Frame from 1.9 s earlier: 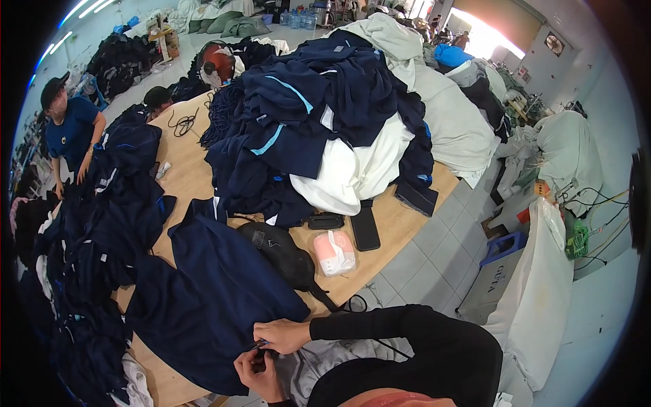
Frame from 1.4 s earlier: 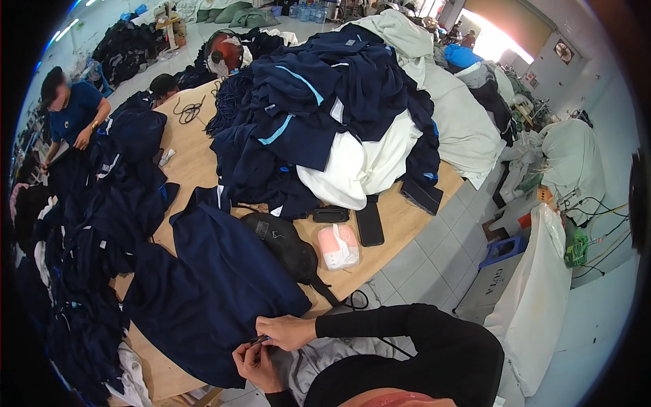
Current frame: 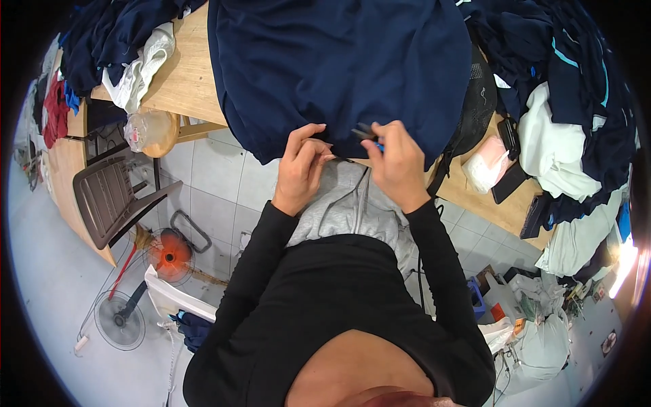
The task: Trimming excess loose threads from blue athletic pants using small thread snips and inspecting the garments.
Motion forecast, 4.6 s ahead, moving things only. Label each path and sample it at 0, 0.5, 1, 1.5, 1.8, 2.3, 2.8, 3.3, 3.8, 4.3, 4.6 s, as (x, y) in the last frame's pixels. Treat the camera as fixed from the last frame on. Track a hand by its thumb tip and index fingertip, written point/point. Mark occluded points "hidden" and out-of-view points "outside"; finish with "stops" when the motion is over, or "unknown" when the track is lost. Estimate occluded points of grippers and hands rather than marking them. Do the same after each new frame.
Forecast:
navy blue athletic pants: (341, 79) (351, 77) (349, 71) (327, 64) (336, 61) stops
blue-handled thread snips: (372, 139) (467, 173) (447, 167) (444, 167) (407, 171) (416, 167) (400, 159) (440, 164) (449, 166) (439, 170) (401, 176)
left hand: (327, 151)/(325, 154) (349, 148)/(352, 132) (405, 168)/(410, 141) (358, 138)/(354, 110) (363, 153)/(365, 120) (352, 143)/(327, 108) (357, 156)/(333, 119) (350, 149)/(329, 125) (354, 156)/(331, 136) (362, 155)/(347, 144) (363, 157)/(353, 146)
right hand: (366, 145)/(374, 131) (456, 157)/(453, 157) (420, 155)/(425, 152) (422, 148)/(426, 136) (388, 149)/(394, 137) (401, 159)/(415, 138) (376, 156)/(397, 141) (400, 148)/(423, 129) (422, 140)/(428, 133) (418, 141)/(423, 144) (397, 158)/(392, 139)

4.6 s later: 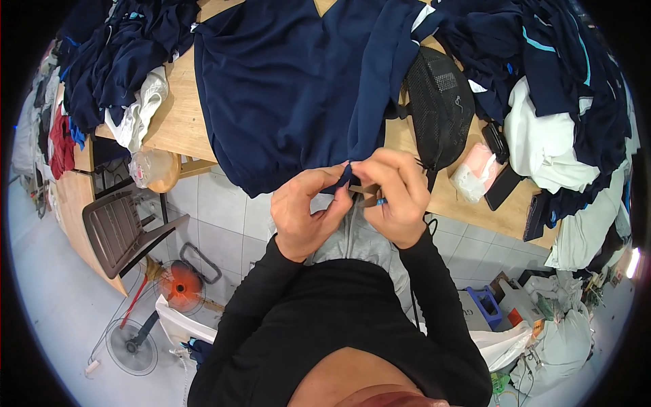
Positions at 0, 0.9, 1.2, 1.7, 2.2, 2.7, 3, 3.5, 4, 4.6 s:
blue-handled thread snips: (376, 197) (381, 183) (404, 180) (408, 171) (412, 177) (368, 178) (390, 172) (393, 177) (385, 158) (391, 206)
left hand: (341, 183)/(327, 175) (343, 182)/(329, 174) (327, 172)/(309, 161) (298, 149)/(290, 139) (334, 153)/(332, 140) (317, 162)/(317, 165) (187, 164)/(181, 161) (331, 163)/(322, 168) (327, 155)/(322, 158) (345, 185)/(327, 158)
right hand: (373, 180)/(361, 164) (356, 181)/(376, 167) (376, 171)/(393, 163) (387, 161)/(392, 160) (394, 167)/(397, 165) (357, 183)/(372, 164) (373, 170)/(388, 154) (377, 170)/(383, 167) (356, 155)/(369, 163) (357, 178)/(364, 164)

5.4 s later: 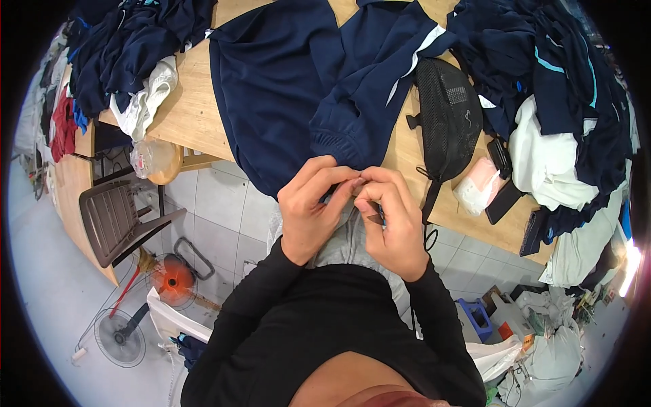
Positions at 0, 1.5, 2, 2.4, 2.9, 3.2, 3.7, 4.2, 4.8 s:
navy blue athletic pants: (320, 97) (321, 105) (319, 101) (327, 95) (329, 96) (330, 94) (332, 93) (336, 92) (317, 99)
blue-handled thread snips: (377, 213) (424, 182) (410, 194) (436, 187) (420, 191) (431, 195) (416, 190) (403, 184) (446, 180)
left hand: (352, 180)/(352, 173) (303, 159)/(311, 160) (360, 119)/(346, 112) (346, 134)/(346, 123) (365, 158)/(343, 130) (369, 165)/(342, 128) (367, 164)/(339, 123) (373, 172)/(349, 130) (281, 123)/(259, 115)
right hand: (363, 204)/(366, 197) (405, 165)/(409, 165) (394, 178)/(395, 175) (413, 162)/(419, 143) (400, 165)/(405, 164) (395, 171)/(408, 150) (418, 173)/(426, 164) (379, 180)/(398, 168) (428, 177)/(440, 169)

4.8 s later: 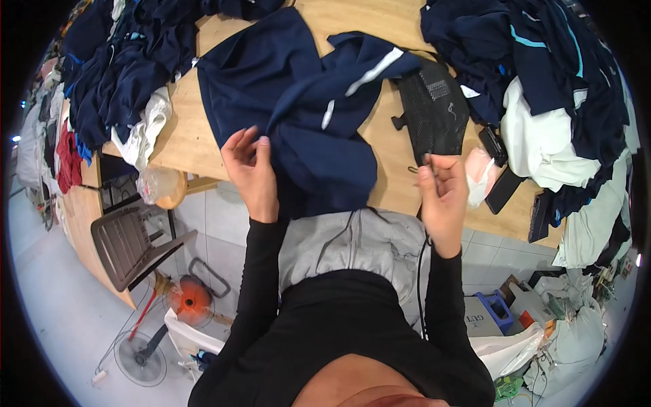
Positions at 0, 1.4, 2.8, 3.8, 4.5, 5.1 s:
navy blue athletic pants: (300, 114) (315, 122) stops
blue-handled thread snips: (434, 175) (400, 197) (379, 202) (377, 199) (405, 194) (393, 196)
left hand: (269, 141)/(249, 136) (340, 175)/(340, 178) (339, 182)/(339, 184) (343, 187)/(329, 196) (348, 188)/(340, 179) (356, 199)/(355, 181)
right hand: (415, 175)/(428, 165) (375, 182)/(383, 186) (354, 200)/(371, 187) (350, 196)/(373, 187) (373, 181)/(391, 148) (369, 179)/(375, 174)

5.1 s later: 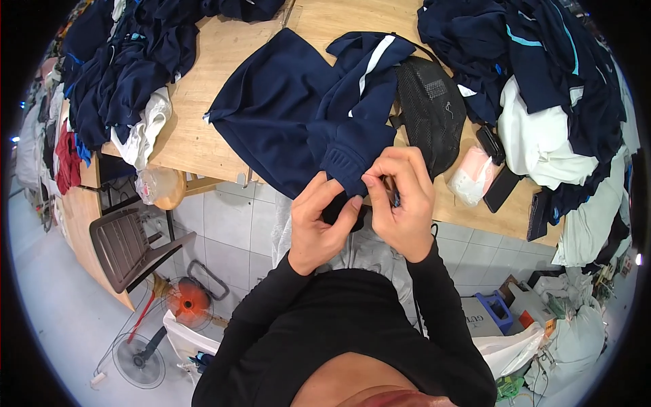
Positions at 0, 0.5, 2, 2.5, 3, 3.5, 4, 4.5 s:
navy blue athletic pants: (312, 116) (309, 117) (299, 114) (302, 113) (339, 109) (334, 110) (335, 118) (321, 108)
blue-handled thread snips: (393, 193) (418, 199) (438, 194) (409, 210) (357, 196) (371, 196) (362, 205) hidden
left hand: (356, 197)/(355, 179) (338, 179)/(338, 177) (318, 182)/(303, 138) (331, 196)/(312, 143) (330, 182)/(311, 139) (343, 207)/(335, 173) (349, 197)/(352, 178) (372, 200)/(372, 152)
right hand: (369, 176)/(375, 172) (401, 183)/(401, 181) (420, 175)/(419, 174) (371, 199)/(375, 168) (360, 194)/(363, 186) (362, 198)/(373, 190) (363, 211)/(370, 198) (407, 207)/(409, 200)

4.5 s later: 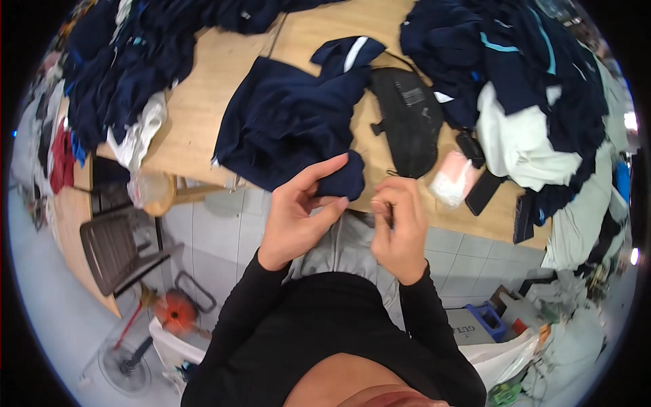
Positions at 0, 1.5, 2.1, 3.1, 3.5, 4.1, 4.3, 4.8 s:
navy blue athletic pants: (297, 117) (288, 137) stops
blue-handled thread snips: hidden (375, 221) (405, 209) (376, 228) (375, 225) (382, 225) (394, 215) (392, 203)
left hand: (345, 201)/(343, 156) (333, 224)/(342, 179) (338, 227)/(333, 187) (329, 217)/(321, 179) (328, 218)/(321, 181) (329, 216)/(323, 181) (329, 213)/(322, 181) (322, 202)/(317, 172)
right hand: (379, 207)/(379, 199) (364, 214)/(362, 203) (384, 197)/(382, 198) (349, 228)/(362, 219) (348, 223)/(362, 216) (352, 219)/(364, 215) (367, 209)/(378, 182) (382, 193)/(387, 197)

